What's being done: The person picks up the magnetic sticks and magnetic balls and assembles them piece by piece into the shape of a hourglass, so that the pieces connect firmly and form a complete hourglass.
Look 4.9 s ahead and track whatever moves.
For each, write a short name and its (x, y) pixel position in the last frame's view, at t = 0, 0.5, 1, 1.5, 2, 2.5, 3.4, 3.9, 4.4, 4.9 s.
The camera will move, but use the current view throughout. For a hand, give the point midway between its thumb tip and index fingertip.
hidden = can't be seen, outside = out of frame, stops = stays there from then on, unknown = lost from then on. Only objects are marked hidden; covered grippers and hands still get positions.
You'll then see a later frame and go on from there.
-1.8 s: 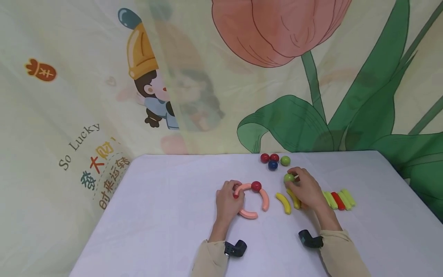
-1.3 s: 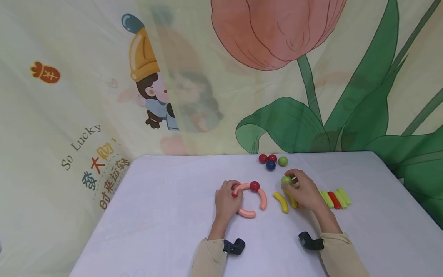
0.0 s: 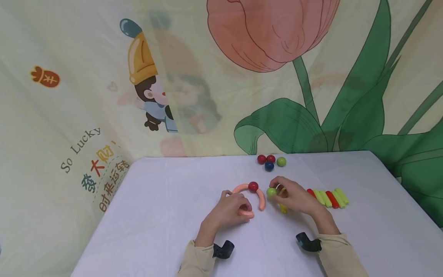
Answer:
green magnetic ball: (271, 192) (266, 196) (260, 201) (255, 206) (255, 206) (255, 207) (257, 209) (261, 206) (261, 205) (263, 203)
left hand: (249, 216) (251, 213) (249, 212) (247, 211) (246, 211) (246, 211) (250, 214) (254, 212) (250, 198) (251, 197)
right hand: (270, 194) (263, 199) (258, 203) (255, 208) (258, 205) (259, 208) (258, 205) (260, 198) (260, 195) (262, 193)

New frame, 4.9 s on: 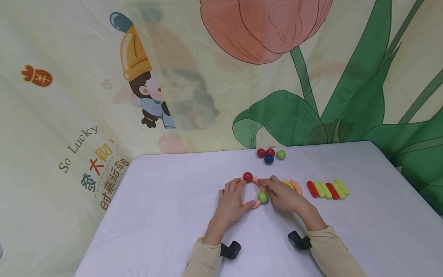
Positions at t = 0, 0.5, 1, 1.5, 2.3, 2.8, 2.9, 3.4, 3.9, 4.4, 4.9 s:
light green straight magnetic stick: (343, 187) (343, 187) hidden hidden (341, 185) (343, 185) (344, 185) (345, 182) (334, 178) (327, 176) (320, 176)
left hand: (251, 192) (249, 187) (234, 182) stops
right hand: (262, 188) (279, 179) (301, 175) (322, 173) (338, 182) (341, 183) (342, 183) (344, 177) (333, 173) (325, 174) (317, 173)

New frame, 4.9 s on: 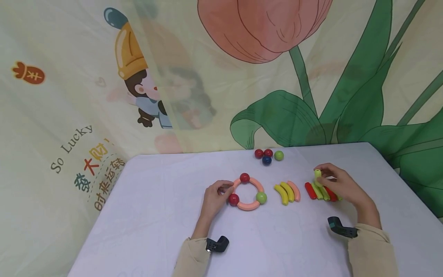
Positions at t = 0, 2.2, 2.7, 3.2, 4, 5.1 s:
light green straight magnetic stick: (318, 178) (280, 182) (273, 184) (268, 187) (263, 189) (263, 190)
right hand: (315, 175) (279, 179) (271, 183) (266, 185) (261, 189) (291, 176)

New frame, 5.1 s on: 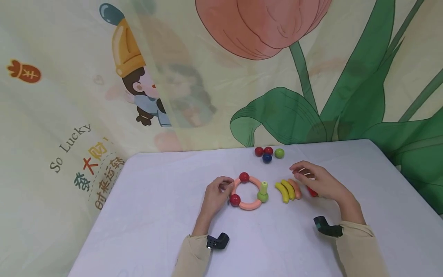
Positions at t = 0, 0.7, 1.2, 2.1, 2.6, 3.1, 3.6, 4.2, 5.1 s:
ring of pink curved sticks and red balls: (247, 192) (247, 193) (245, 195) (241, 197) (239, 197) (241, 199) (245, 198) (248, 193) (248, 192)
green magnetic ball: (263, 197) (263, 196) (261, 196) (256, 191) (252, 189) (250, 185) (247, 181) (247, 178) (247, 177)
light green straight magnetic stick: (264, 189) (263, 188) (261, 186) (255, 183) (251, 180) (248, 176) (245, 174) (245, 171) (245, 170)
light green straight magnetic stick: (338, 190) (338, 190) (338, 190) (338, 188) (340, 189) (341, 180) (334, 172) (323, 170) (307, 170)
left hand: (233, 183) (247, 178) (250, 180) (249, 182) (246, 184) (243, 182) (241, 181) (240, 180) (240, 178)
right hand: (291, 174) (320, 171) (331, 176) (332, 186) (334, 186) (337, 175) (332, 167) (320, 166) (303, 167)

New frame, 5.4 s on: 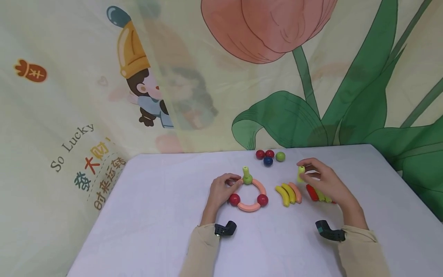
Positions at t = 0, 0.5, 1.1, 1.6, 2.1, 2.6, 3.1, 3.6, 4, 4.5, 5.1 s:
green magnetic ball: (248, 179) (248, 179) (248, 179) (248, 179) (248, 179) (248, 179) (243, 179) (241, 181) (240, 180) (239, 183) (238, 185)
light green straight magnetic stick: (246, 172) (246, 172) (246, 172) (246, 172) (246, 172) (246, 172) (242, 172) (239, 174) (239, 174) (238, 177) (238, 180)
light green straight magnetic stick: (301, 174) (285, 177) (272, 186) (265, 189) (265, 191) (264, 191) (263, 189) (265, 185) (265, 182) (265, 178) (263, 174)
right hand: (298, 171) (282, 174) (270, 184) (263, 188) (261, 190) (262, 191) (303, 175) (328, 178) stops

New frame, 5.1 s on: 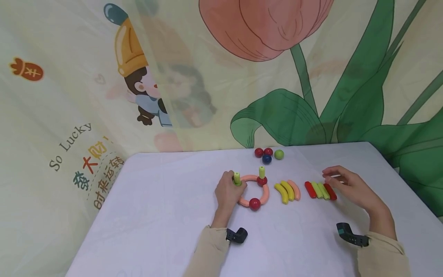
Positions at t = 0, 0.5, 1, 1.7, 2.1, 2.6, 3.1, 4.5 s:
green magnetic ball: (237, 183) (236, 186) (236, 188) (236, 190) (235, 190) (233, 193) stops
light green straight magnetic stick: (237, 178) (236, 180) (236, 181) (235, 182) (235, 183) (231, 184) stops
light green straight magnetic stick: (262, 172) (260, 171) (260, 171) (260, 171) (256, 170) (250, 168) (246, 167) (245, 167)
red straight magnetic stick: (330, 192) (330, 192) (330, 192) (331, 191) (331, 192) (332, 190) (329, 184) (301, 180)
left hand: (239, 182) (239, 183) (235, 178) (251, 179) (248, 177) (242, 176) (239, 176) (237, 176)
right hand: (323, 176) (331, 179) (327, 185) (326, 189) (326, 189) (327, 186) (325, 179) (301, 178)

